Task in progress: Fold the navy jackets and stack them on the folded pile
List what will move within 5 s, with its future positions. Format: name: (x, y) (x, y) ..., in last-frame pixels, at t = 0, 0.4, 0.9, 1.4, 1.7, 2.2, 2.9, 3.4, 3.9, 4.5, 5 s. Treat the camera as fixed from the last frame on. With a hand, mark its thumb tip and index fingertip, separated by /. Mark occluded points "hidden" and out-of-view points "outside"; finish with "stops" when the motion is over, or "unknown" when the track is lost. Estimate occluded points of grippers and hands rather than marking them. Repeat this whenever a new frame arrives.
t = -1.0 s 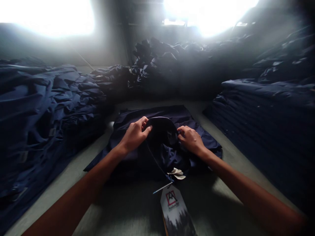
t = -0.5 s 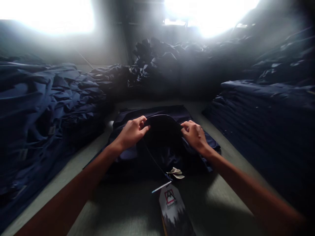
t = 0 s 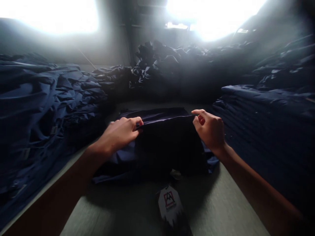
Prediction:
navy jacket with hang tag: (157, 146) (157, 144) (157, 145) (158, 145) (158, 143) (155, 144) (155, 141) (154, 145) (156, 150) (155, 148) (157, 154)
left hand: (139, 130)/(141, 126) (140, 126)/(139, 124) (142, 142)/(139, 137) (136, 140)/(137, 137) (126, 127)/(131, 122) (141, 139)/(144, 139) (154, 155)/(157, 136) (154, 159)/(156, 143) (162, 157)/(164, 140) (161, 155)/(163, 141) (160, 162)/(162, 163)
right hand: (196, 118)/(192, 113) (195, 116)/(190, 114) (186, 140)/(185, 130) (190, 145)/(189, 134) (206, 128)/(202, 123) (195, 143)/(187, 138) (169, 150)/(164, 137) (171, 154)/(168, 142) (169, 153)/(163, 140) (174, 144)/(168, 140) (171, 224)/(164, 207)

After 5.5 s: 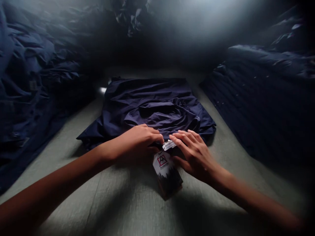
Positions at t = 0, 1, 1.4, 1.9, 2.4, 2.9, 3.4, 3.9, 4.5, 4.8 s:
left hand: (160, 150)/(163, 147) (163, 152)/(167, 150) (163, 150)/(164, 150) (163, 149)/(164, 150) (166, 142)/(170, 138) (169, 145)/(167, 146) (165, 148)/(169, 153) (168, 142)/(167, 138) (167, 138)/(167, 140) (168, 138)/(168, 140)
right hand: (172, 155)/(167, 140) (173, 158)/(172, 154) (174, 157)/(173, 156) (167, 183)/(161, 184) (178, 148)/(173, 143) (175, 148)/(174, 148) (177, 146)/(175, 147) (177, 143)/(175, 135) (171, 146)/(171, 140) (172, 143)/(173, 142)

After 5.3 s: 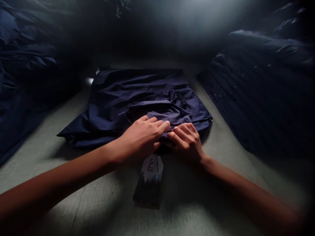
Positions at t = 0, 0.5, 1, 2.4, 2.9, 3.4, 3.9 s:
navy jacket with hang tag: (142, 109) (143, 109) (143, 110) (143, 114) (143, 113) (144, 116) (140, 119)
left hand: (160, 139)/(165, 132) (152, 146)/(148, 140) (121, 143)/(123, 139) (132, 136)/(137, 120) (131, 134)/(140, 122) (132, 135)/(139, 125) (138, 158)/(145, 149)
right hand: (169, 137)/(169, 140) (176, 149)/(174, 141) (194, 142)/(188, 140) (170, 132)/(167, 118) (176, 131)/(170, 120) (177, 131)/(172, 126) (151, 204)/(152, 193)

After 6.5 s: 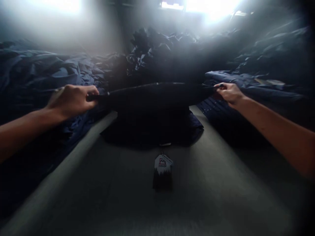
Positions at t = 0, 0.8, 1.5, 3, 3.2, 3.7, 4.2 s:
navy jacket with hang tag: (155, 111) (155, 127) (155, 131) (155, 133) (156, 130) (154, 115) (155, 115)
left hand: (100, 101)/(98, 94) (96, 150)/(103, 144) (135, 121)/(136, 115) (131, 120)/(131, 115) (132, 116)/(132, 112) (139, 114)/(139, 112) (136, 128)/(141, 119)

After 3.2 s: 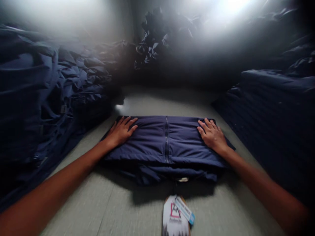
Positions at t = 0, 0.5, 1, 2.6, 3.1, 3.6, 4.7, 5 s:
navy jacket with hang tag: (165, 146) (166, 128) (168, 131) (174, 233) (169, 220) (166, 193) (168, 153) (169, 153)
left hand: (136, 126)/(137, 119) (146, 126)/(145, 122) (140, 147)/(147, 134) (125, 151)/(136, 147) (134, 190)/(144, 165) outside/(149, 217) (133, 185)/(143, 160) (102, 176)/(126, 170)
right hand: (199, 128)/(198, 121) (199, 127)/(195, 125) (201, 152)/(195, 136) (232, 173)/(215, 165) (214, 187)/(204, 166) outside/(196, 197) (213, 187)/(209, 160) (245, 181)/(218, 165)

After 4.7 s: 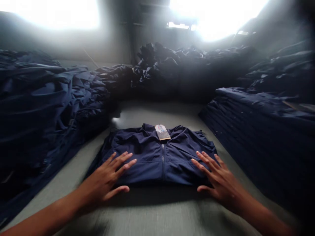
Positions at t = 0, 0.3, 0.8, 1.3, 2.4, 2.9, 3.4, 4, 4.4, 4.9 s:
left hand: (127, 187)/(136, 163) (100, 180)/(121, 174) (111, 178)/(119, 167) (135, 141)/(133, 134) (155, 135)/(157, 127) (155, 135)/(151, 127) (156, 136)/(153, 128) (156, 136)/(153, 128) (153, 134)/(155, 125) (153, 138)/(162, 135)
right hand: (198, 186)/(193, 161) (223, 178)/(201, 166) (210, 171)/(202, 160) (185, 141)/(185, 134) (163, 136)/(158, 134) (164, 136)/(159, 134) (171, 130)/(164, 127) (173, 128)/(168, 125) (163, 138)/(158, 135) (165, 126)/(163, 123)

